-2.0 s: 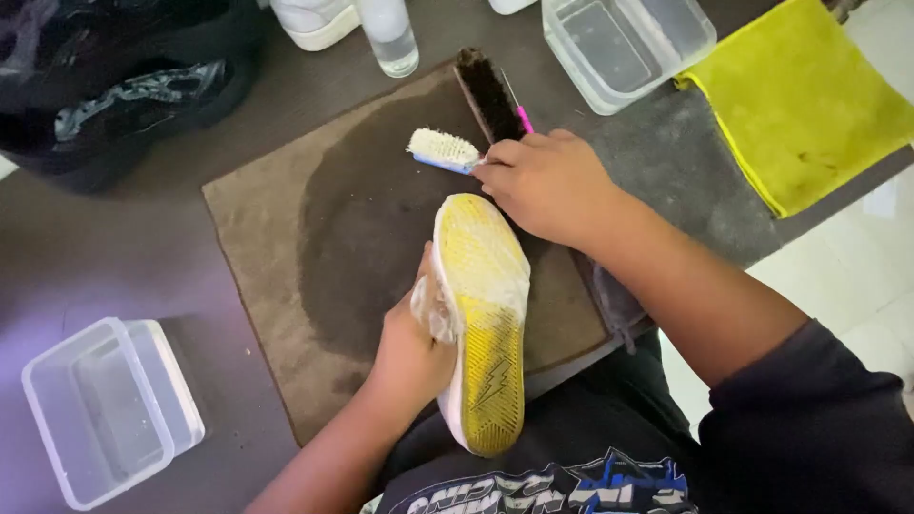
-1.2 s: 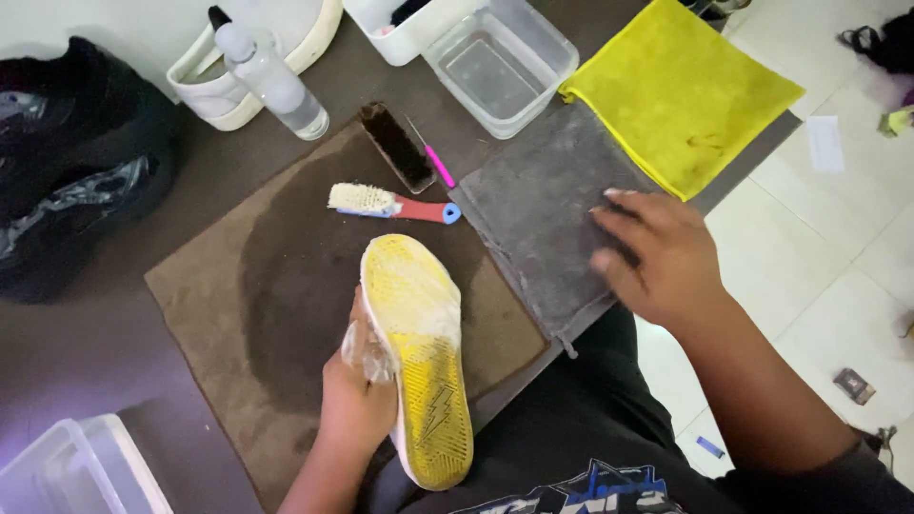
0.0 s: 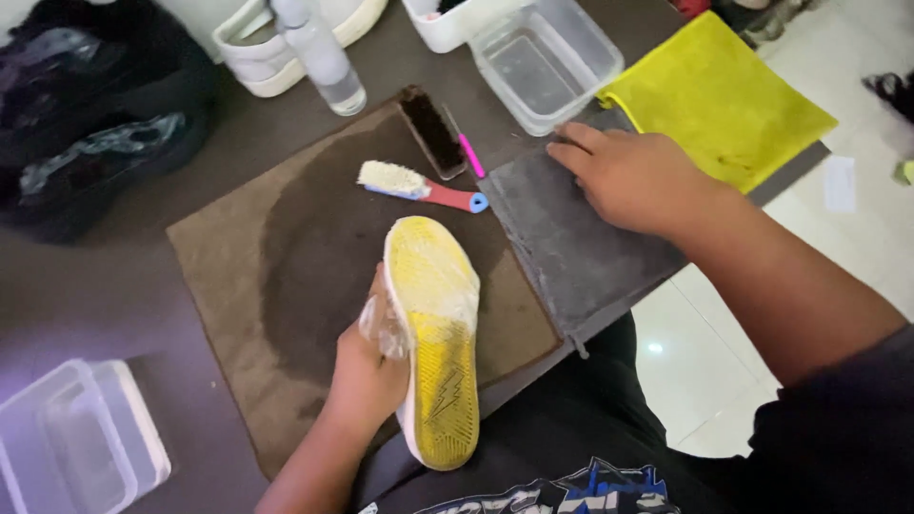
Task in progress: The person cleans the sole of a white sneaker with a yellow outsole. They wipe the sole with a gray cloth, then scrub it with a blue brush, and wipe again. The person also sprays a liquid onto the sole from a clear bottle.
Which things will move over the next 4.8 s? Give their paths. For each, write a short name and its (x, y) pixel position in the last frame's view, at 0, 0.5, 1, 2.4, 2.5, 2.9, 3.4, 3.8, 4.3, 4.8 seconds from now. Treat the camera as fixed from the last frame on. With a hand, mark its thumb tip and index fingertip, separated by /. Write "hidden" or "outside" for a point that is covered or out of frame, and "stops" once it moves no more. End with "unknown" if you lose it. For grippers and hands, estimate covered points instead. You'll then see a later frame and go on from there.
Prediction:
white sneaker with yellow sole: (436, 340) (436, 335) (427, 381) (440, 350) (437, 346) (436, 335) (437, 328) (433, 329) (439, 354) (431, 328)
gray cloth: (574, 236) (560, 239) (372, 290) (383, 274) (380, 267) (362, 250) (352, 223) (322, 249) (370, 270) (355, 229)
left hand: (398, 320)/(390, 267) (410, 328)/(375, 264) (410, 328)/(389, 270) (402, 320)/(401, 311) (397, 321)/(395, 303) (395, 323)/(377, 274) (393, 323)/(371, 268) (393, 320)/(369, 266) (399, 323)/(377, 278) (393, 325)/(372, 271)
right hand: (584, 181)/(558, 152) (587, 199)/(598, 184) (433, 332)/(417, 271) (375, 235)/(379, 217) (376, 232)/(379, 210) (365, 215)/(375, 193) (363, 182)/(367, 154) (432, 134)/(434, 81) (384, 268)/(393, 233) (369, 208)/(372, 174)

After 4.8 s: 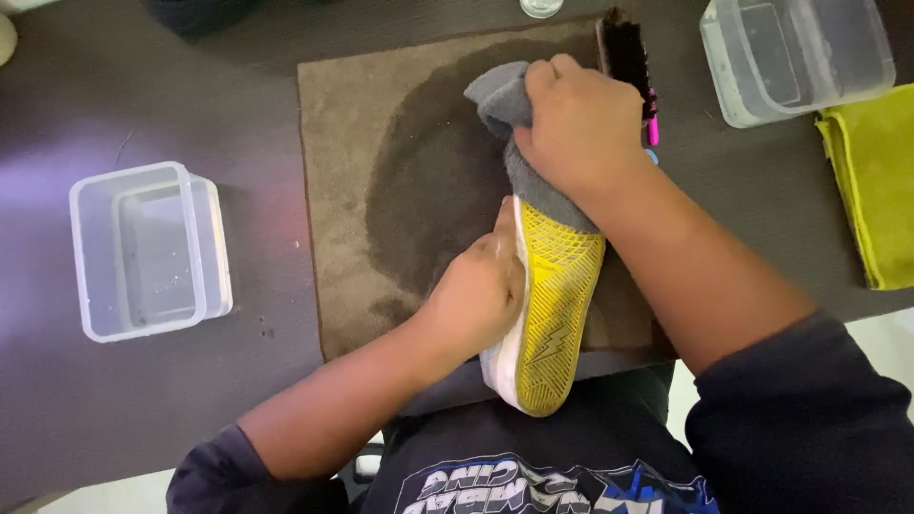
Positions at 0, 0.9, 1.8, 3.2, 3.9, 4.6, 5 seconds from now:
white sneaker with yellow sole: (548, 283) (538, 313) (550, 290) stops
gray cloth: (528, 150) (581, 261) (552, 163) (608, 301) (581, 275) (591, 211) (590, 278)
right hand: (521, 133)/(546, 97) (612, 282)/(608, 204) (561, 139)/(587, 112) (653, 310)/(603, 264) (604, 321)/(553, 253) (622, 228)/(586, 154) (611, 304)/(573, 247)

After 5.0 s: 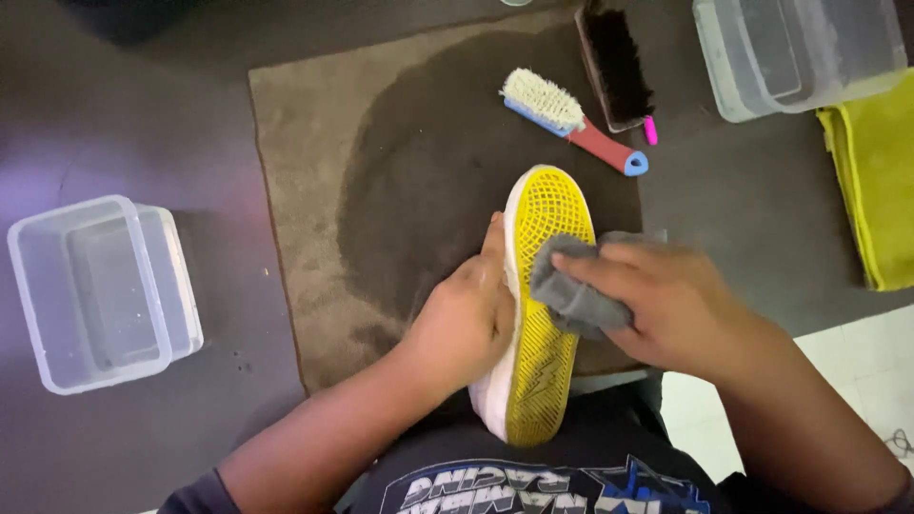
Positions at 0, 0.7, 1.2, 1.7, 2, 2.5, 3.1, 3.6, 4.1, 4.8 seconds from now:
gray cloth: (583, 290) (548, 236) (646, 315) (552, 231) (581, 337) (568, 228) (611, 273) (537, 292) (734, 283) (909, 257)
left hand: (506, 290)/(494, 216) (502, 286)/(500, 253) (513, 288)/(497, 210) (502, 284)/(494, 216) (501, 283)/(496, 213) (504, 281)/(494, 215) (507, 284)/(496, 211) (512, 285)/(507, 275) (507, 286)/(497, 211) (518, 285)/(503, 208)
right hand: (605, 315)/(564, 260) (561, 284)/(529, 201) (676, 314)/(627, 267) (554, 247)/(563, 206) (617, 340)/(580, 293) (560, 215)/(586, 197) (633, 257)/(625, 213) (564, 300)/(551, 272) (754, 272)/(751, 245) (710, 258)/(792, 184)

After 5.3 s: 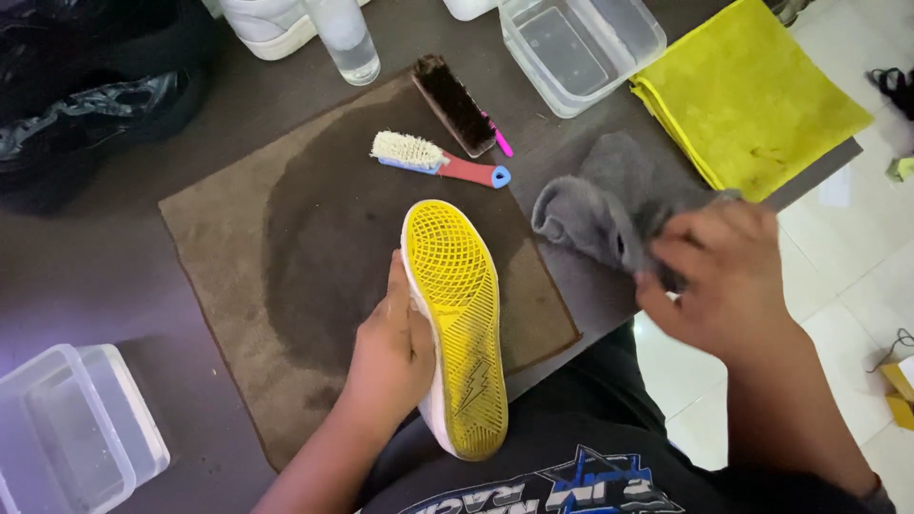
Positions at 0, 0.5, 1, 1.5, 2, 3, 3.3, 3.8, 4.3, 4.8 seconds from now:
gray cloth: (614, 207) (599, 218) (600, 192) (592, 194) (602, 204) stops
blue and red brush with white bristles: (437, 160) (437, 160) (437, 160) (437, 160) (434, 152) (469, 132) (608, 4) (593, 26) outside (597, 21)
left hand: (422, 310)/(396, 251) (420, 309)/(397, 250) (430, 310)/(395, 250) (411, 312)/(398, 258) (408, 312)/(392, 257) (440, 316)/(394, 255) stops
right hand: (637, 265)/(649, 253) (594, 253)/(616, 202) (583, 214)/(587, 168) (583, 224)/(579, 164) (476, 196)/(471, 167) (490, 141)/(483, 121) (596, 32)/(599, 0) (591, 41)/(610, 36) outside (604, 35)/(620, 22)

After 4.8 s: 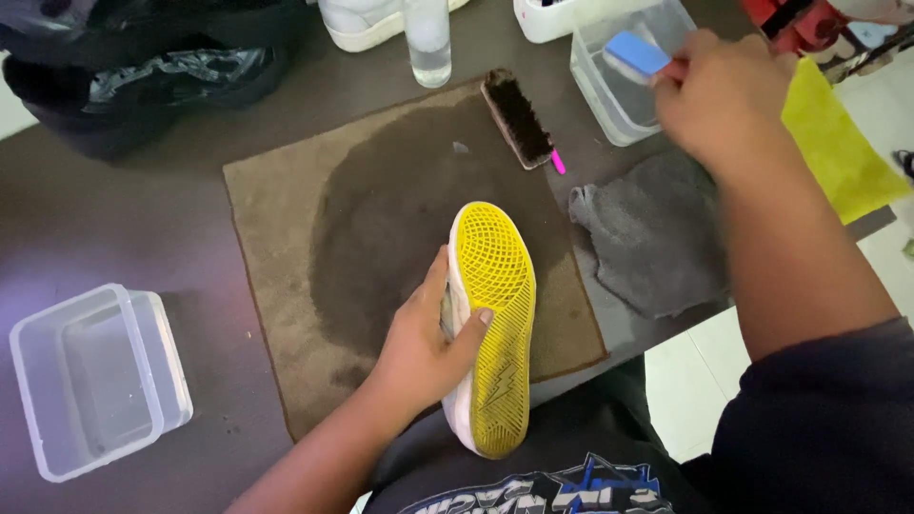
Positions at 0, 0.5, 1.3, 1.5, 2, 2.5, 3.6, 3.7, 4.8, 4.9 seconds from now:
blue and red brush with white bristles: (658, 66) (702, 27) (691, 60) (689, 71) (523, 216) (517, 242) (503, 232) (507, 257) (515, 279) (504, 253)
right hand: (667, 79)/(682, 69) (702, 48)/(719, 26) (699, 82)/(712, 49) (708, 79)/(715, 50) (554, 228)/(540, 209) (527, 245)/(503, 215) (513, 257)/(499, 226) (516, 269)/(502, 239) (523, 287)/(505, 254) (516, 279)/(500, 244)

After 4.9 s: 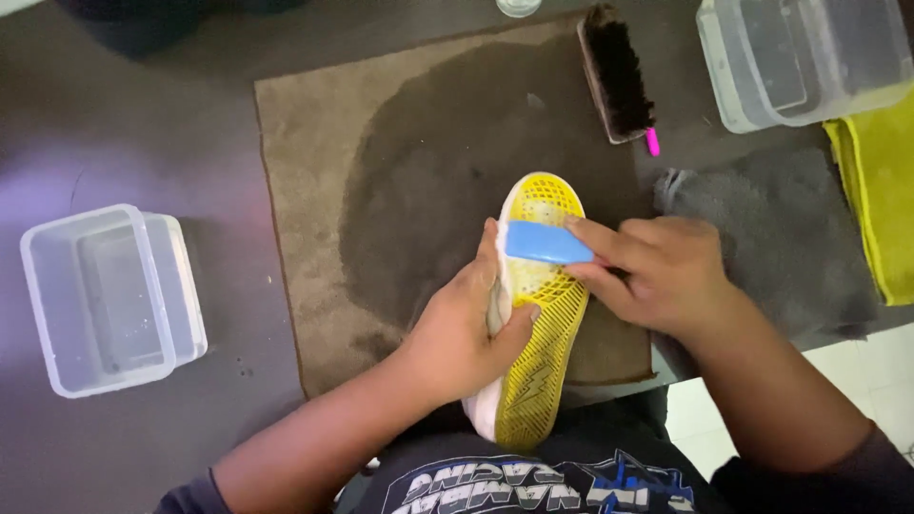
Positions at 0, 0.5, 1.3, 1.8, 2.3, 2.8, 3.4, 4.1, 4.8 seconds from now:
blue and red brush with white bristles: (571, 248) (583, 286) (578, 224) (553, 218) (565, 252) (547, 209) (550, 199) (564, 179) (596, 248)
left hand: (530, 315)/(486, 227) (529, 313)/(486, 226) (529, 312)/(483, 226) (531, 313)/(483, 229) (538, 314)/(496, 250) (542, 308)/(500, 250) (540, 314)/(500, 265) (529, 313)/(492, 252) (534, 308)/(494, 239)
right hand: (577, 278)/(567, 234) (588, 297)/(579, 256) (584, 255)/(579, 215) (571, 237)/(559, 195) (580, 264)/(560, 222) (561, 234)/(544, 196) (562, 225)/(546, 182) (576, 213)/(567, 167) (608, 275)/(604, 228)

